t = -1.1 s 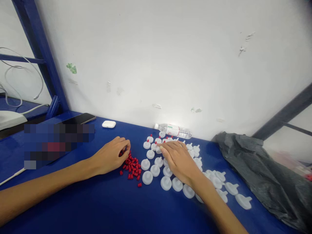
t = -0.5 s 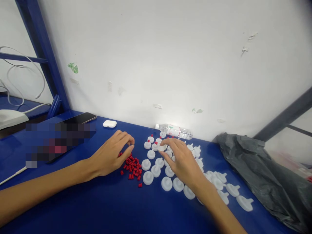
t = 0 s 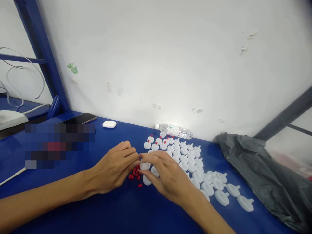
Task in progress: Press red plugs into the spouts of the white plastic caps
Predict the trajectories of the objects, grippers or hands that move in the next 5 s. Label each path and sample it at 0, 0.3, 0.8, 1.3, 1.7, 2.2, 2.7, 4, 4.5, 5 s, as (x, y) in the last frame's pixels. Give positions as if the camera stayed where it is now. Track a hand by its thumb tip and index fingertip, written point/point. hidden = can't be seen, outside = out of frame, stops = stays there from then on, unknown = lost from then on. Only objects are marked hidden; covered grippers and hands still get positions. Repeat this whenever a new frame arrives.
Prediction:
white plastic spout cap: (145, 166) (173, 142) hidden hidden hidden hidden hidden hidden hidden hidden
white plastic spout cap: hidden (162, 149) (162, 149) (154, 148) (148, 148) (139, 147) (162, 141) (163, 147) stops
white plastic spout cap: hidden hidden hidden hidden hidden hidden hidden hidden (175, 140) (142, 157)
left hand: (137, 161)/(133, 171) (128, 139)/(119, 155) (129, 143)/(128, 149) (128, 147)/(129, 151) (128, 142)/(130, 149) (133, 148)/(131, 152) (125, 135)/(114, 149) (128, 140)/(131, 142) (129, 143)/(132, 128) (136, 155)/(134, 158)
right hand: (142, 171)/(139, 163) (172, 146)/(168, 136) (164, 151)/(162, 150) (166, 147)/(162, 146) (164, 149)/(160, 143) (138, 154)/(133, 144) (160, 141)/(155, 140) (171, 134)/(168, 137) (170, 134)/(169, 138) (139, 159)/(136, 156)

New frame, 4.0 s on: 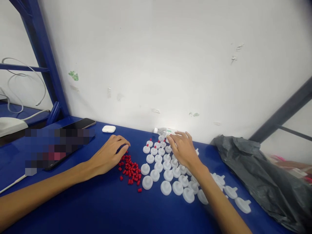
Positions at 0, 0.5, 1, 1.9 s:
white plastic spout cap: hidden (173, 144) (141, 162) hidden
left hand: (128, 145)/(130, 147) (128, 148)/(131, 133) (136, 159)/(133, 162) (129, 146)/(127, 151)
right hand: (169, 138)/(167, 141) (168, 138)/(167, 142) (138, 163)/(136, 161) (170, 140)/(170, 148)

